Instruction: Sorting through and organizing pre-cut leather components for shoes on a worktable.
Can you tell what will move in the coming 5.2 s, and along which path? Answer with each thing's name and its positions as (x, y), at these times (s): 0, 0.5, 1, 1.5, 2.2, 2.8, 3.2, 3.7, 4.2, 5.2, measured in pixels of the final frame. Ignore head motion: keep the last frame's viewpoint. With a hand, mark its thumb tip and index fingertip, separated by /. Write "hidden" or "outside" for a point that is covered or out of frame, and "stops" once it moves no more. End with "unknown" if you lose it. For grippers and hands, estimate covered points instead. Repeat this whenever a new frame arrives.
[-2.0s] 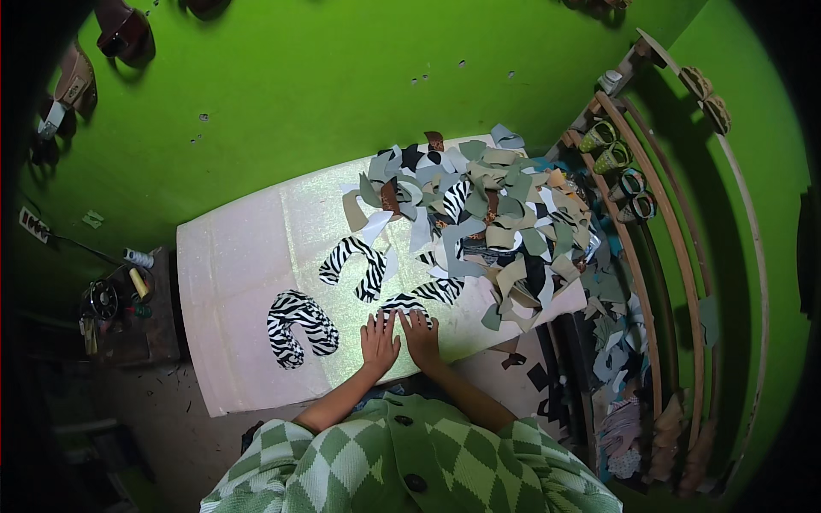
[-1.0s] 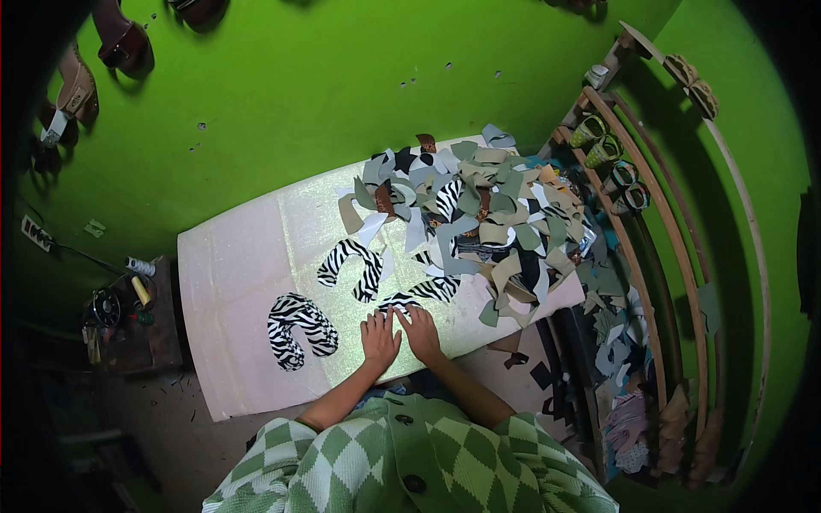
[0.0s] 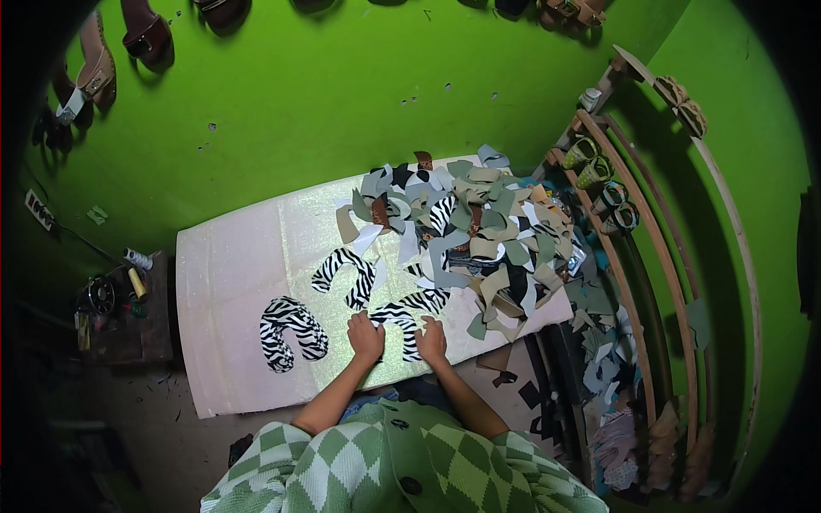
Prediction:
U-shaped zebra-print shoe upper: (396, 314) (392, 321) (330, 311) (292, 311) (303, 317) (287, 314) stops
U-shaped zebra-print shoe upper: (345, 256) (345, 256) (345, 256) (345, 256) (350, 257) (361, 279) (394, 317) stops
small curved zebra-print strip: hidden hidden hidden hidden hidden hidden (426, 302) (420, 300) (397, 304) (395, 310)
left hand: (381, 326)/(366, 313) (376, 325)/(367, 318) (312, 319)/(313, 316) (273, 319)/(271, 317) (293, 291)/(288, 282) (341, 299)/(335, 293) (370, 346)/(366, 342) (368, 341)/(357, 333) (377, 310)/(374, 309) (370, 314)/(361, 312)
right hand: (418, 330)/(423, 318) (407, 323)/(410, 320) (352, 311)/(352, 309) (307, 306)/(310, 303) (364, 295)/(382, 279) (382, 303)/(390, 289) (422, 334)/(429, 324) (425, 309)/(432, 304) (411, 312)/(416, 308) (411, 318)/(419, 316)

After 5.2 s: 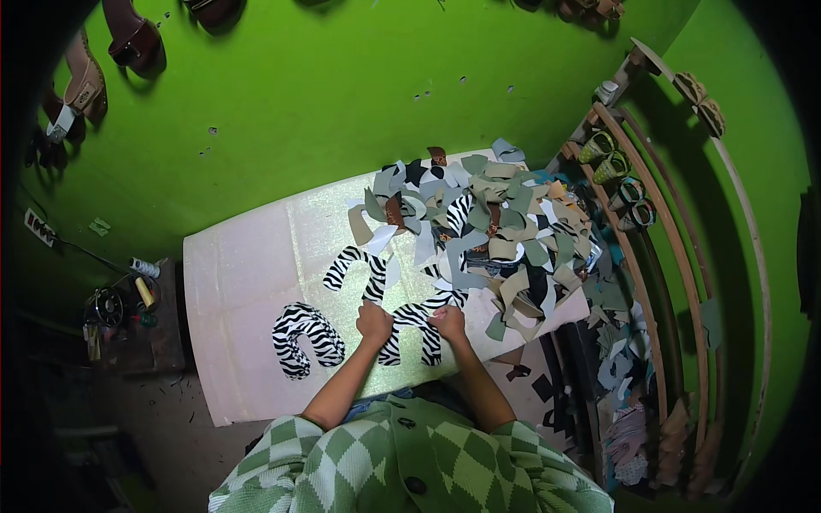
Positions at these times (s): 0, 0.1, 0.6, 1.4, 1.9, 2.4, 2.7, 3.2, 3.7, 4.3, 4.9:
U-shaped zebra-print shoe upper: (410, 319) (410, 319) (408, 318) (410, 319) (412, 318) (409, 318) (409, 317) (408, 314) (375, 313) (300, 325) (291, 321)
small curved zebra-print strip: (410, 310) (410, 310) (409, 310) (410, 311) (411, 311) (410, 310) (409, 309) (408, 307) (377, 305) (302, 315) (296, 312)
left hand: (386, 316)/(376, 313) (386, 315)/(377, 314) (393, 326)/(395, 317) (400, 339)/(400, 318) (402, 341)/(401, 318) (398, 337)/(398, 319) (389, 335)/(387, 316) (393, 321)/(381, 315) (358, 312)/(360, 314) (286, 331)/(286, 331) (305, 342)/(291, 324)
right hand: (427, 318)/(435, 315) (426, 318)/(435, 315) (422, 328)/(416, 315) (426, 333)/(418, 318) (441, 335)/(432, 322) (442, 335)/(432, 321) (444, 335)/(434, 320) (424, 323)/(437, 309) (398, 312)/(397, 311) (324, 316)/(324, 310) (322, 335)/(308, 318)

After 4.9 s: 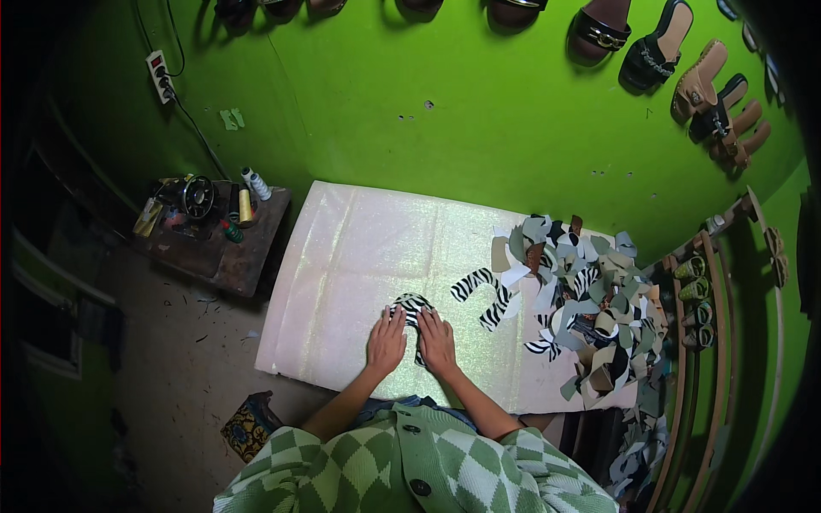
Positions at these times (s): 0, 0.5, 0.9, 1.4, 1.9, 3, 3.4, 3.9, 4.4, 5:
U-shaped zebra-print shoe upper: (486, 277) (486, 277) (484, 277) (480, 281) (481, 290) (502, 347) (503, 347) (495, 346) stops
small curved zebra-print strip: (540, 346) (540, 346) (540, 346) (540, 346) (540, 346) (538, 348) (525, 329) (501, 337) (499, 337) (494, 336)
left hand: (403, 333)/(400, 311) (432, 314)/(429, 297) (453, 298)/(454, 283) (454, 306)/(447, 288) (456, 309)/(450, 305) (470, 365)/(474, 343) (487, 351)/(485, 332) (480, 338)/(478, 334) (475, 339)/(466, 332) (471, 339)/(461, 331)
right hand: (424, 334)/(422, 313) (470, 327)/(477, 307) (480, 323)/(489, 304) (476, 324)/(481, 307) (478, 315)/(501, 301) (525, 349)/(530, 336) (523, 327)/(527, 326) (503, 343)/(507, 337) (502, 344)/(507, 344) (501, 342)/(504, 343)

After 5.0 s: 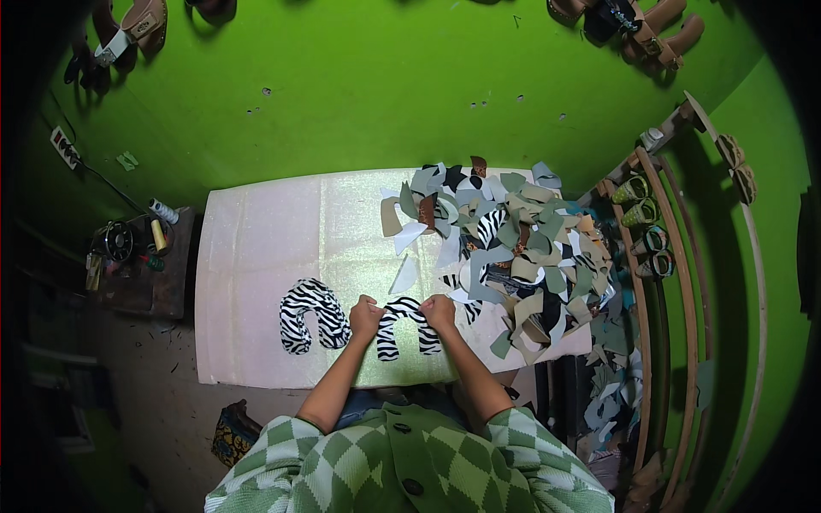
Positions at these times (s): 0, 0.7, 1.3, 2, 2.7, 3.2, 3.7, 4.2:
left hand: (385, 310)/(373, 304) (385, 312)/(380, 305) (395, 335)/(394, 312) (394, 333)/(393, 313) (401, 335)/(394, 313) (402, 330)/(394, 311) (387, 322)/(374, 309) (374, 311)/(373, 309)
right hand: (420, 307)/(425, 308) (424, 307)/(425, 306) (412, 329)/(407, 310) (414, 329)/(411, 311) (424, 327)/(422, 310) (423, 325)/(420, 311) (425, 311)/(427, 300) (417, 306)/(416, 308)

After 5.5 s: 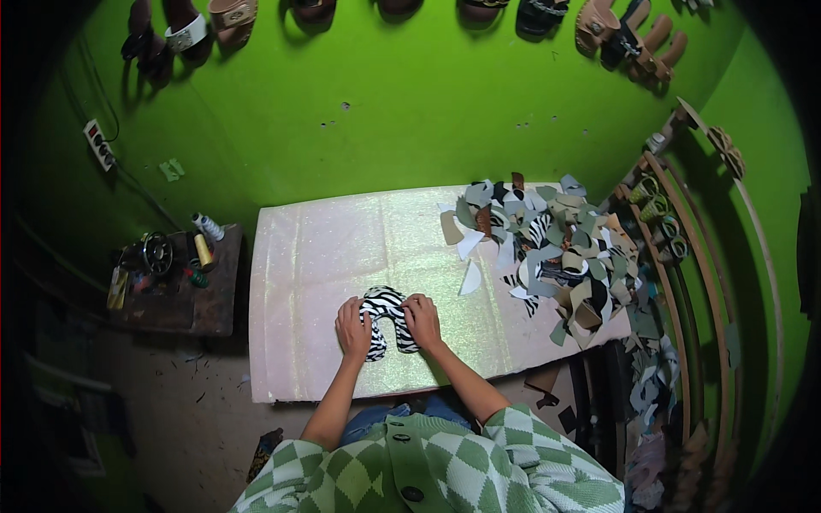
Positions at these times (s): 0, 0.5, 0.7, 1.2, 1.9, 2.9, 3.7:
left hand: (366, 315)/(361, 302) (376, 319)/(369, 304) (399, 310)/(395, 295) (483, 297)/(485, 282) (519, 272)/(513, 252) (501, 267)/(501, 260) (507, 263)/(497, 255)
right hand: (406, 310)/(406, 305) (422, 317)/(425, 302) (469, 315)/(473, 299) (525, 308)/(524, 289) (568, 277)/(573, 241) (544, 243)/(541, 206) (576, 264)/(568, 239)

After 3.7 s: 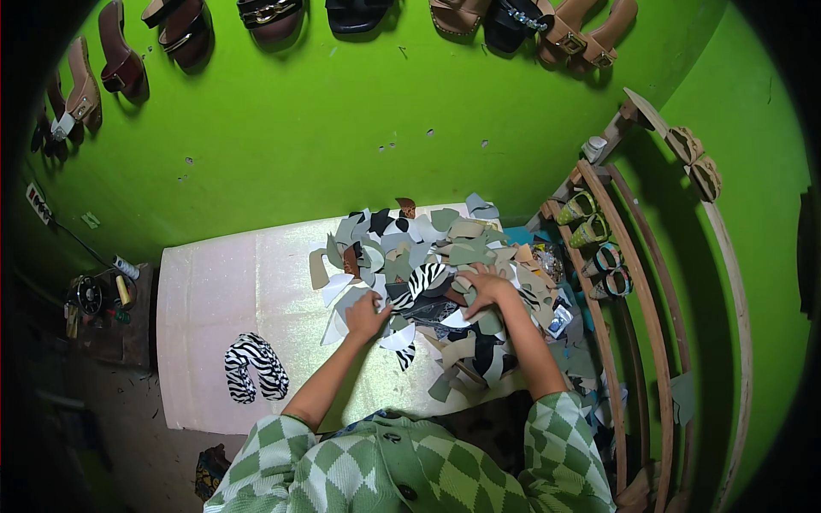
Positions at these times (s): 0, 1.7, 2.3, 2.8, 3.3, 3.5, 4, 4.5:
small zebra-print leather piece: (405, 357) (405, 357) (385, 355) (389, 339) (404, 306) (398, 263) (365, 292) (356, 336)
zebra-print leather strip: hidden (405, 352) (428, 340) (418, 331) (451, 296) (473, 288) (403, 326) (391, 334)
left hand: (386, 307)/(376, 297) (377, 376)/(376, 375) (373, 350)/(375, 349) (391, 335)/(386, 339) (387, 308)/(379, 303) (387, 275)/(382, 269) (355, 297)/(358, 293) (350, 342)/(353, 337)
right hand: (467, 311)/(462, 279) (408, 360)/(415, 349) (431, 347)/(435, 335) (426, 338)/(427, 322) (463, 307)/(464, 293) (481, 302)/(488, 288) (410, 332)/(416, 320) (394, 343)/(404, 334)

